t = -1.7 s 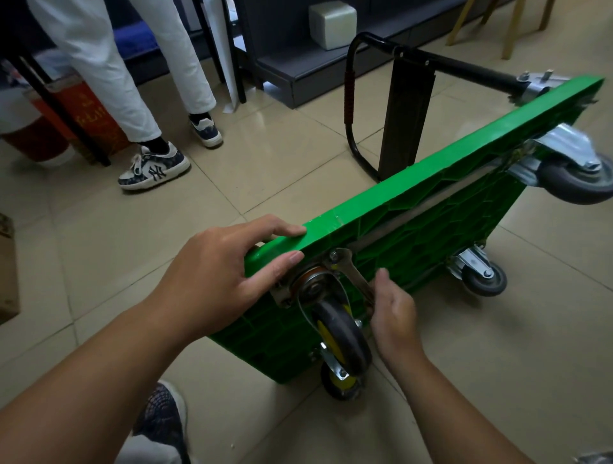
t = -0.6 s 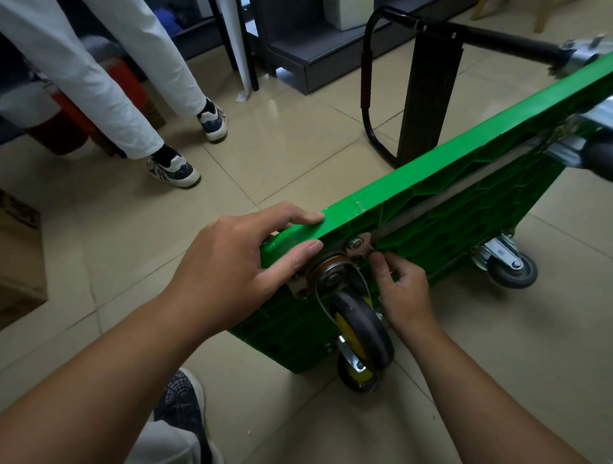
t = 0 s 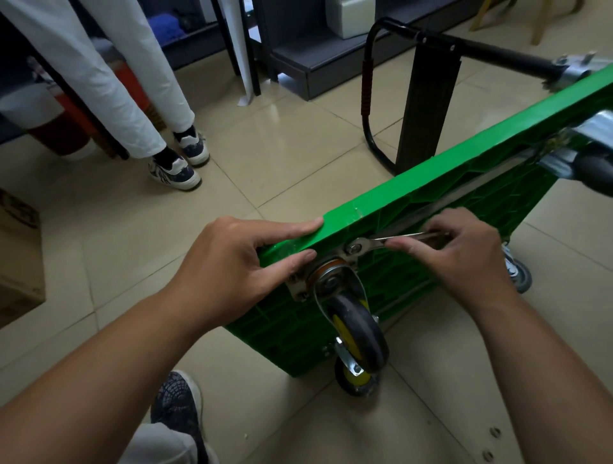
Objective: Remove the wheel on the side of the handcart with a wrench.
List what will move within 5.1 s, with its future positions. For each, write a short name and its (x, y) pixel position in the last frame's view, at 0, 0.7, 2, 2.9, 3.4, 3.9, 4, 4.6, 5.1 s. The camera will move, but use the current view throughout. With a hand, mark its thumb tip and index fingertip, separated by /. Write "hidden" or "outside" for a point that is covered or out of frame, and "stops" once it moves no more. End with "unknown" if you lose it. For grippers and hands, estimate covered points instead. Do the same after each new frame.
silver open-ended wrench: (406, 238) (402, 194) (404, 215) (378, 286) (380, 280) (398, 206) (377, 207) (404, 216) (391, 280)
right hand: (394, 243)/(422, 246) (374, 222)/(419, 179) (394, 217)/(440, 228) (372, 262)/(368, 286) (375, 264)/(372, 281) (376, 220)/(415, 183) (364, 223)/(374, 178) (379, 227)/(423, 193) (388, 265)/(392, 283)

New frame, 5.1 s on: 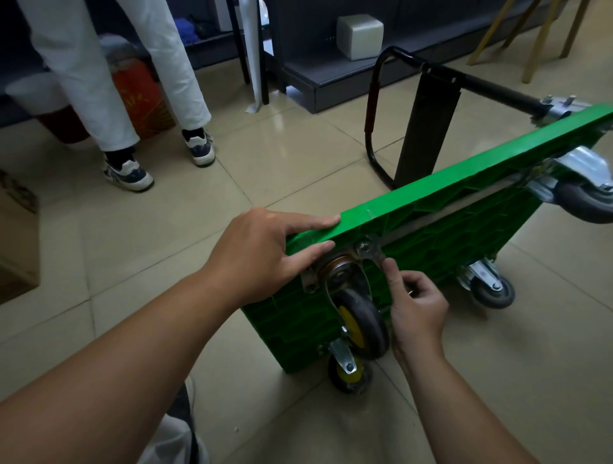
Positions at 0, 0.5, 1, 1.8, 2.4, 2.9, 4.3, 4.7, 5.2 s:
silver open-ended wrench: (392, 278) (376, 281) (404, 260) (367, 236) (395, 279) (381, 275) (415, 210) (416, 277) (378, 282)
right hand: (391, 264)/(392, 282) (379, 266)/(373, 300) (392, 256)/(404, 267) (345, 203)/(354, 192) (402, 271)/(393, 300) (376, 263)/(369, 274) (401, 213)/(429, 195) (417, 263)/(406, 281) (369, 269)/(360, 284)

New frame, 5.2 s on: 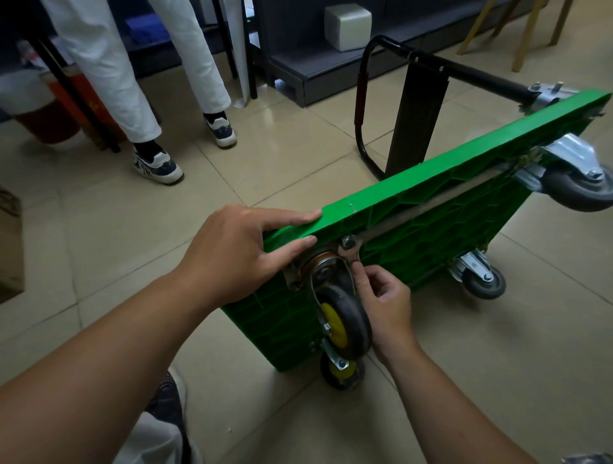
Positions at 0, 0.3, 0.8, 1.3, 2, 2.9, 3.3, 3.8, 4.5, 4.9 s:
silver open-ended wrench: (365, 278) (368, 271) (395, 220) (442, 186) (370, 275) (388, 206) (369, 213) (383, 277) (386, 264) (389, 212)
right hand: (355, 265)/(348, 280) (359, 259)/(356, 272) (376, 225)/(405, 213) (425, 186)/(450, 182) (364, 261)/(362, 274) (364, 221)/(392, 193) (356, 220)/(373, 187) (376, 264)/(378, 276) (367, 249)/(375, 257) (363, 223)/(393, 196)

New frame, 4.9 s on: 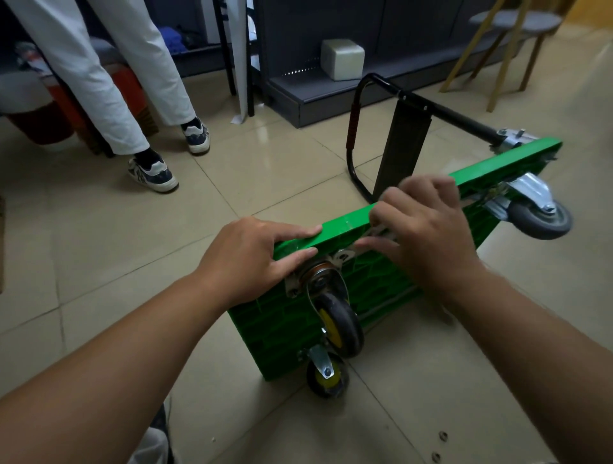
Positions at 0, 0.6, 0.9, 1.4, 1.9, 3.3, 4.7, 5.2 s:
silver open-ended wrench: (379, 231) (388, 225) (385, 280) (357, 286) (386, 256) (375, 403) (365, 408) (365, 408)
left hand: (314, 251)/(320, 225) (315, 251)/(320, 224) (314, 252)/(320, 227) (314, 249)/(317, 223) (316, 249)/(318, 224) (313, 248)/(313, 223) (318, 265)/(330, 229) (329, 261)/(337, 224)
right hand: (357, 239)/(383, 217) (366, 230)/(399, 215) (382, 263)/(376, 282) (350, 270)/(348, 280) (367, 256)/(385, 254) (380, 423)/(376, 411) (351, 271)/(354, 275) (360, 252)/(354, 276)

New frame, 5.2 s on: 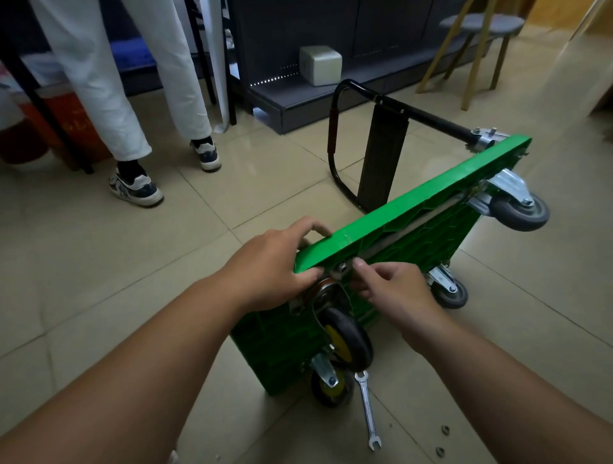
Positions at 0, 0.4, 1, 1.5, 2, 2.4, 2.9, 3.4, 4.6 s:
small metal hex nut: (342, 268) (340, 266) (339, 268) (340, 266) (341, 267) (341, 267) (338, 267) (342, 267) (400, 406)
left hand: (323, 269)/(329, 232) (333, 266)/(339, 225) (313, 282)/(347, 230) (314, 279)/(345, 229) (314, 279)/(346, 231) (313, 280)/(344, 229) (313, 279)/(345, 229) (313, 279)/(345, 230) (308, 284)/(347, 238)
right hand: (353, 258)/(349, 282) (342, 262)/(343, 273) (341, 266)/(348, 265) (335, 274)/(346, 268) (342, 265)/(341, 277) (334, 271)/(347, 269) (339, 264)/(341, 276) (333, 275)/(347, 272) (392, 409)/(400, 413)

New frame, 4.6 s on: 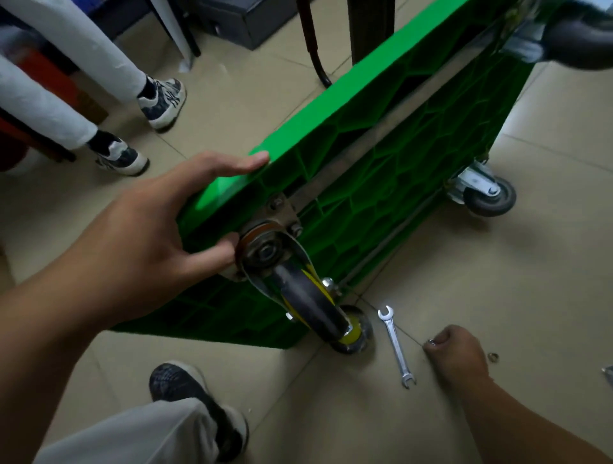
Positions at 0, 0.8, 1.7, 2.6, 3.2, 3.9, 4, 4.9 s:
silver open-ended wrench: (397, 347) (394, 349) (383, 222) (322, 261) (329, 249) (326, 248) (325, 247) (325, 200)
left hand: (241, 245)/(268, 161) (241, 244)/(269, 158) (250, 249)/(264, 149) (239, 246)/(263, 154) (238, 245)/(264, 156) (251, 233)/(261, 154) (250, 231)/(261, 154) (248, 230)/(252, 151)
right hand: (426, 343)/(436, 346) (393, 369)/(400, 357) (369, 207)/(389, 246) (305, 247)/(308, 273) (308, 239)/(333, 267) (312, 239)/(327, 258) (312, 237)/(328, 255) (311, 206)/(356, 176)

